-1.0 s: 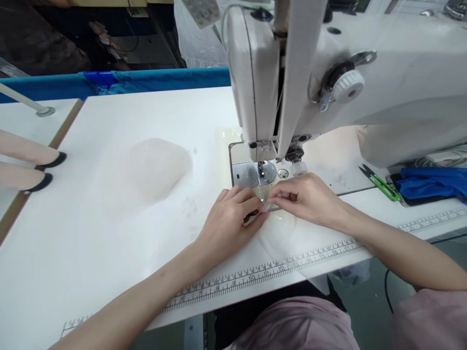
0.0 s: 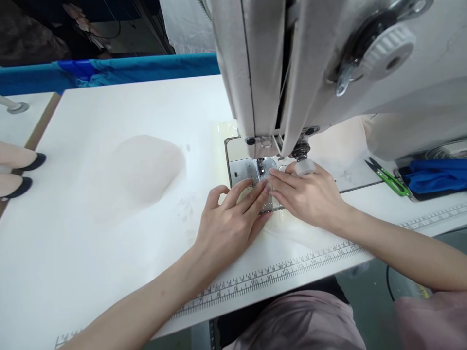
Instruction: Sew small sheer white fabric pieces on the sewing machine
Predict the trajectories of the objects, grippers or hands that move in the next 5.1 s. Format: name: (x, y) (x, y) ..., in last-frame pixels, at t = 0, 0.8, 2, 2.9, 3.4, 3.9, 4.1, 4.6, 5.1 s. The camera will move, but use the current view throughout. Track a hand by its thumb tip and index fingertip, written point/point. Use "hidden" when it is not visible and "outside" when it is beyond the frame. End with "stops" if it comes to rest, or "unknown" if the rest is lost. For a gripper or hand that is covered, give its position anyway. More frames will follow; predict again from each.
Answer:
sheer white fabric piece: (269, 199) (267, 192) (270, 193) (272, 177) (270, 182) (267, 182) (266, 183) (263, 178) (263, 179)
left hand: (267, 208)/(271, 191) (270, 207)/(270, 186) (265, 208)/(274, 187) (263, 174)/(263, 187) (263, 181)/(267, 193) (256, 205)/(273, 193) (257, 205)/(267, 193) (260, 196)/(268, 180) (260, 199)/(267, 184)
right hand: (273, 189)/(273, 177) (274, 181)/(271, 177) (280, 202)/(278, 195) (280, 179)/(274, 178) (278, 179)/(273, 180) (281, 190)/(277, 198) (281, 191)/(275, 196) (276, 183)/(273, 187) (274, 192)/(268, 183)

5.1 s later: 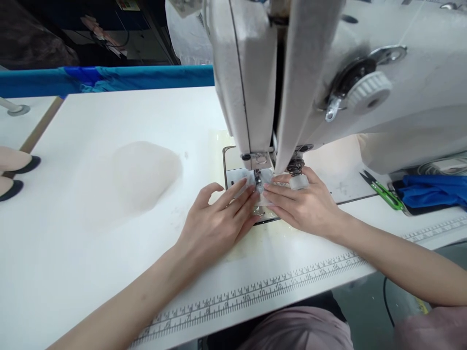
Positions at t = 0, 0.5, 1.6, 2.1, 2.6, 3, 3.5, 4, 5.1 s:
left hand: (256, 211)/(263, 195) (257, 208)/(263, 192) (257, 208)/(262, 191) (261, 221)/(264, 197) (262, 213)/(261, 192) (266, 217)/(263, 191) (268, 218)/(264, 189) (265, 215)/(264, 190) (254, 218)/(261, 205)
right hand: (270, 204)/(265, 194) (269, 201)/(266, 193) (268, 197)/(271, 191) (293, 184)/(276, 183) (283, 197)/(268, 197) (284, 192)/(269, 189) (283, 192)/(268, 186) (282, 191)/(266, 187) (284, 201)/(264, 201)

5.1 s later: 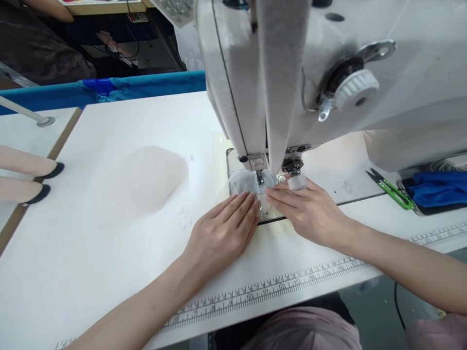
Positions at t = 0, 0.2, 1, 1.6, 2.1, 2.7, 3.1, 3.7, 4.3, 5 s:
sheer white fabric piece: (255, 187) (255, 186) (254, 185) (253, 182) (251, 183) (178, 265) (89, 287) (119, 217) (151, 192) (146, 186)
left hand: (257, 217)/(264, 205) (257, 216)/(264, 201) (257, 218)/(262, 204) (256, 204)/(254, 186) (233, 191)/(238, 184) (149, 232)/(156, 250) (43, 235)/(69, 229) (82, 154)/(102, 158) (117, 162)/(121, 152) unknown
right hand: (286, 200)/(267, 201) (288, 198)/(268, 197) (288, 194)/(269, 195) (283, 188)/(268, 187) (288, 189)/(269, 186) (203, 294)/(175, 234) (66, 226)/(92, 229) (119, 164)/(133, 172) (179, 156)/(171, 159) (337, 195)/(317, 195)

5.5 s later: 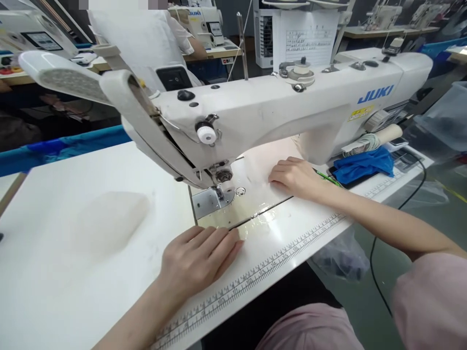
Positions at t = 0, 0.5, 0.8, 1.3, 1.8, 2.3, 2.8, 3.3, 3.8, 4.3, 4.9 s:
sheer white fabric piece: (269, 173) (254, 220) (233, 248) (222, 316) (217, 264) (221, 243) (222, 240) (215, 241) (222, 239) (228, 224) (226, 218)
left hand: (239, 238)/(238, 238) (260, 227)/(257, 235) (248, 247)/(248, 256) (215, 272)/(201, 273) (219, 230)/(214, 232) (214, 227)/(216, 231) (214, 228)/(218, 230) (214, 229)/(212, 230) (222, 231)/(222, 238) (218, 231)/(227, 218) (222, 226)/(225, 209)
right hand: (274, 177)/(274, 183) (259, 223)/(255, 214) (244, 263)/(239, 242) (247, 264)/(244, 271) (224, 235)/(226, 235) (228, 224)/(223, 220) (231, 226)/(222, 225) (228, 226)/(223, 234) (226, 224)/(226, 231) (228, 205)/(230, 209) (230, 206)/(231, 203)

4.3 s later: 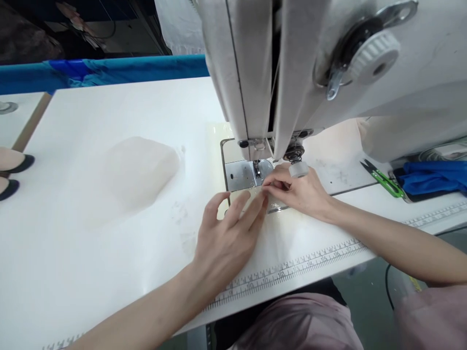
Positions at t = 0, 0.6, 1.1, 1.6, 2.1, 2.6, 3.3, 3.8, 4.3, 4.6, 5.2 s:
sheer white fabric piece: (270, 206) (268, 200) (266, 192) (266, 190) (262, 187) (264, 193) (263, 184) (265, 188) (261, 188) (260, 183) (259, 184)
left hand: (256, 211)/(269, 199) (261, 206)/(266, 187) (265, 203)/(264, 182) (264, 203)/(267, 181) (264, 204)/(263, 179) (243, 218)/(253, 223) (266, 192)/(256, 212) (260, 223)/(270, 212) (257, 211)/(268, 196) (254, 198)/(265, 183) (260, 189)/(262, 192)
right hand: (267, 183)/(266, 188) (271, 185)/(269, 181) (272, 181)/(266, 175) (274, 181)/(265, 172) (276, 182)/(271, 176) (286, 197)/(285, 205) (283, 181)/(272, 184) (282, 200)/(279, 211) (278, 188)/(271, 196) (276, 179)/(270, 186) (269, 185)/(268, 188)

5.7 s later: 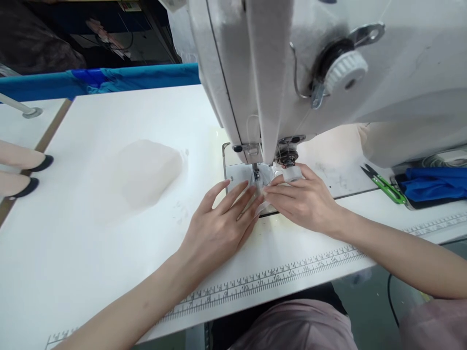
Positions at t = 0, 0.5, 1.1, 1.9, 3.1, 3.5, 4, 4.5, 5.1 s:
left hand: (254, 213)/(269, 199) (253, 203)/(264, 190) (250, 202)/(264, 190) (251, 193)/(261, 182) (248, 196)/(242, 183) (247, 197)/(260, 186) (261, 211)/(264, 188) (262, 211)/(265, 187) (265, 225)/(263, 194)
right hand: (272, 193)/(270, 201) (275, 185)/(269, 192) (268, 193)/(266, 190) (267, 186)/(271, 188) (281, 183)/(268, 187) (281, 194)/(264, 192) (274, 188)/(269, 186) (274, 189)/(267, 184) (270, 202)/(263, 194)

